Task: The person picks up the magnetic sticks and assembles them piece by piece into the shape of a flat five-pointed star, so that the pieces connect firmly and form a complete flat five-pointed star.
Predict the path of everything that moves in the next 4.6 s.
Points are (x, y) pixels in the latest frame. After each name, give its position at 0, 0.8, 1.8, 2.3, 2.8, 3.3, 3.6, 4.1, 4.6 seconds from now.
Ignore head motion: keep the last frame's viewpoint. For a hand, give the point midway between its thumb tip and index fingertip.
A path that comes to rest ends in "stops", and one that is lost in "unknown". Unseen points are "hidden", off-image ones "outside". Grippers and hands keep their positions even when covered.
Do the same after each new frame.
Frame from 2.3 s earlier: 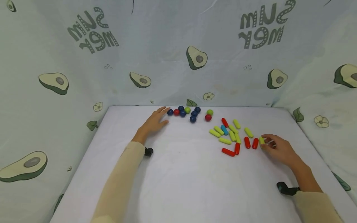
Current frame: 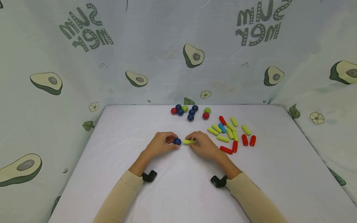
dark blue magnetic ball: (177, 142) (172, 142) (169, 142) (169, 141) (169, 142) (166, 152) stops
yellow-green magnetic stick: (189, 142) (181, 141) (178, 141) (178, 141) (178, 142) (176, 142) (173, 146) stops
dark blue magnetic ball: (191, 118) (191, 118) (190, 119) (190, 133) (186, 137) (180, 138) stops
red magnetic stick: (226, 150) (226, 150) (226, 150) (226, 150) (226, 150) (226, 150) (226, 150) (225, 149) (216, 143)
right hand: (194, 143) (189, 142) (195, 119) (194, 134) (191, 138) (187, 139) (196, 139) (224, 146) (219, 145)

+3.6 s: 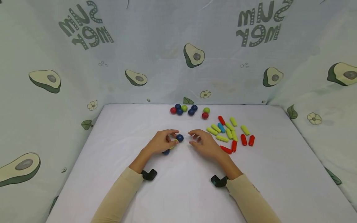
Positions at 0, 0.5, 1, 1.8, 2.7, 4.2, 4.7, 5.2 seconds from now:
dark blue magnetic ball: (166, 152) (167, 152) (167, 152) (170, 155) (172, 155) (173, 160) (175, 162) (176, 165)
yellow-green magnetic stick: (173, 146) (173, 147) (173, 146) (175, 148) (176, 148) (172, 151) (173, 152) (171, 155)
dark blue magnetic ball: (180, 138) (180, 138) (178, 137) (181, 138) (179, 137) (171, 139) (170, 140) (169, 142)
red magnetic stick: (226, 150) (225, 149) (216, 143) (191, 142) (188, 140) (181, 139) (180, 139) (177, 141)
red magnetic ball: (205, 115) (205, 115) (205, 115) (205, 115) (205, 115) (200, 124) (190, 137) (185, 138)
right hand: (196, 139) (224, 146) (219, 144) (193, 143) (194, 142) (206, 124) (196, 138) (191, 139)

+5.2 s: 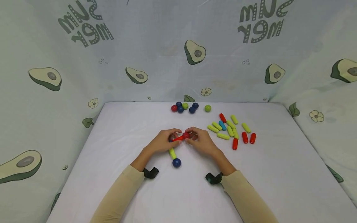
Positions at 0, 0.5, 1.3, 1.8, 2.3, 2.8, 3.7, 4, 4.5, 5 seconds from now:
yellow-green magnetic stick: (172, 153) (172, 154) (172, 154) (173, 154) (173, 154) (172, 154) (171, 162) stops
dark blue magnetic ball: (170, 140) hidden hidden hidden hidden hidden (162, 155) stops
red magnetic stick: (177, 139) (176, 140) (176, 138) (176, 139) (175, 139) (174, 139) hidden hidden (166, 150) (166, 150)
red magnetic ball: (186, 136) (184, 136) (183, 135) (183, 135) (183, 135) (181, 135) (172, 138) stops
yellow-green magnetic stick: (223, 136) (222, 137) (220, 137) (195, 139) (192, 140) (190, 139) (183, 138) stops
dark blue magnetic ball: (192, 110) (192, 110) (192, 110) (192, 110) (192, 110) (192, 110) (192, 110) (191, 109) (188, 114) (190, 120)
right hand: (192, 137) (210, 134) (223, 137) (200, 140) (196, 140) (201, 141) (199, 113) (198, 111) (199, 113) (195, 120)

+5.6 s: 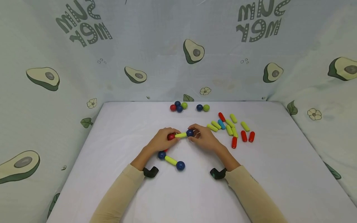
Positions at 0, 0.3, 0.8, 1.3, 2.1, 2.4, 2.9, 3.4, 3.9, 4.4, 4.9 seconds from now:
dark blue magnetic ball: (180, 165) (182, 167) (186, 167) (191, 167) (190, 166) (190, 166) (190, 166) (190, 166) (190, 165) stops
yellow-green magnetic stick: (171, 160) (172, 163) (175, 165) (180, 167) stops
dark blue magnetic ball: (162, 155) (163, 159) (164, 162) (168, 167) (168, 167) (168, 168) (168, 167) (168, 168) (169, 171) stops
red magnetic stick: (166, 149) (166, 151) (166, 152) (168, 156) (167, 157) (167, 156) (167, 156) (167, 157) (165, 161) stops
red magnetic ball: (171, 137) (171, 138) hidden hidden (167, 148) (167, 148) (167, 148) (166, 147) (162, 150) stops
yellow-green magnetic stick: (181, 135) (180, 136) (177, 137) (176, 138) (176, 137) (175, 136) (176, 136) (175, 136) (168, 140) (166, 138) (164, 145)
dark blue magnetic ball: (190, 133) (188, 134) (184, 133) (181, 134) (180, 133) (180, 132) (180, 133) (179, 132) (172, 133) (169, 133) (168, 134)
red magnetic stick: (234, 142) (234, 142) (234, 142) (235, 143) (233, 141) (223, 137) (195, 138) (187, 138) (181, 138) stops
right hand: (196, 134) (194, 135) (212, 135) (241, 139) (240, 142) (230, 139) (201, 141) (192, 140) (189, 134) (205, 108) (201, 112)

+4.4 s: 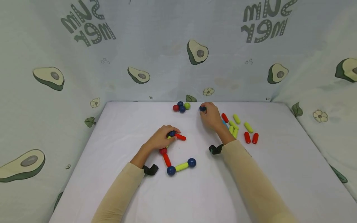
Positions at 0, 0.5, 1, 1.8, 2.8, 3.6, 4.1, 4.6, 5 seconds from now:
dark blue magnetic ball: (192, 162) (192, 163) (192, 163) (192, 164) (191, 158) (202, 164) (202, 165) (201, 165) (201, 151)
yellow-green magnetic stick: (182, 167) (182, 168) (182, 168) (182, 168) (184, 165) (196, 174) (197, 174) (196, 176) (200, 162)
dark blue magnetic ball: (171, 170) (172, 171) (171, 172) (172, 172) (176, 173) (191, 185) (191, 185) (190, 187) (199, 174)
red magnetic stick: (167, 160) (167, 161) (167, 161) (167, 161) (168, 165) (180, 178) (180, 179) (180, 180) (188, 172)
red magnetic ball: (163, 151) (163, 151) (164, 152) (164, 151) (161, 158) (170, 171) (170, 172) (170, 173) (176, 170)
yellow-green magnetic stick: (168, 139) (167, 146) (170, 139) (170, 140) (161, 150) (168, 160) (168, 161) (167, 162) (170, 161)
dark blue magnetic ball: (172, 134) (171, 134) (172, 136) (172, 136) (165, 136) (167, 152) (166, 152) stops
red magnetic stick: (181, 137) (181, 138) (181, 137) (182, 137) (170, 137) (176, 142) stops
dark blue magnetic ball: (202, 108) (199, 113) (198, 129) (191, 140) (180, 136) (183, 140) stops
yellow-green magnetic stick: (216, 129) (216, 129) (216, 129) (216, 129) (216, 132) (193, 141) (191, 142) stops
left hand: (184, 136) (185, 137) (187, 139) (187, 139) (181, 138) (190, 141) stops
right hand: (208, 109) (204, 113) (204, 130) (196, 140) (221, 132) (197, 142) (203, 147) (205, 166) (206, 152)

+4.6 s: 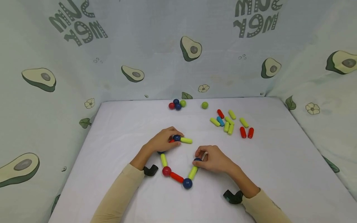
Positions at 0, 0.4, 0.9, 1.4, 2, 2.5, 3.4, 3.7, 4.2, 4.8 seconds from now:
dark blue magnetic ball: (197, 162) (198, 148) (196, 140) (195, 138) (197, 138) (197, 137) (194, 136) (191, 137) stops
yellow-green magnetic stick: (193, 173) (197, 159) (197, 151) (197, 149) (199, 148) (197, 147) (193, 146) stops
dark blue magnetic ball: (187, 183) (196, 170) (199, 161) (199, 158) (201, 157) (197, 156) stops
red magnetic stick: (177, 177) (185, 169) (189, 163) (189, 160) (190, 158) (186, 156) (182, 155) (184, 159) stops
red magnetic ball: (167, 171) (173, 168) (177, 164) (178, 161) (179, 159) (176, 156) (172, 155) (174, 161) stops
yellow-green magnetic stick: (163, 160) (166, 158) (169, 157) (170, 155) (174, 150) (172, 147) (169, 147) (167, 152) stops
dark blue magnetic ball: (161, 152) (160, 152) (161, 152) (162, 150) (169, 140) (167, 137) (164, 136) hidden hidden hidden
red magnetic stick: (172, 141) (171, 140) (170, 140) (171, 137) (175, 134) (175, 132) (172, 132) (168, 136) stops
dark blue magnetic ball: (177, 138) (176, 137) (176, 137) (176, 133) (181, 128) (182, 126) (179, 126) (173, 130) stops
yellow-green magnetic stick: (186, 141) (186, 139) (186, 139) (185, 136) (189, 133) (190, 132) (186, 132) (182, 134) stops
red magnetic stick: (243, 133) (243, 133) (243, 133) (243, 133) (243, 133) (243, 133) (242, 132) (239, 129) (210, 134) (199, 138)
left hand: (188, 141) (187, 140) (188, 140) (188, 134) (180, 141) (178, 137) (176, 136) (175, 138) (177, 135) (177, 135)
right hand: (201, 162) (202, 148) (201, 140) (200, 138) (204, 138) (204, 136) (250, 133) (245, 130) (217, 135) (206, 139)

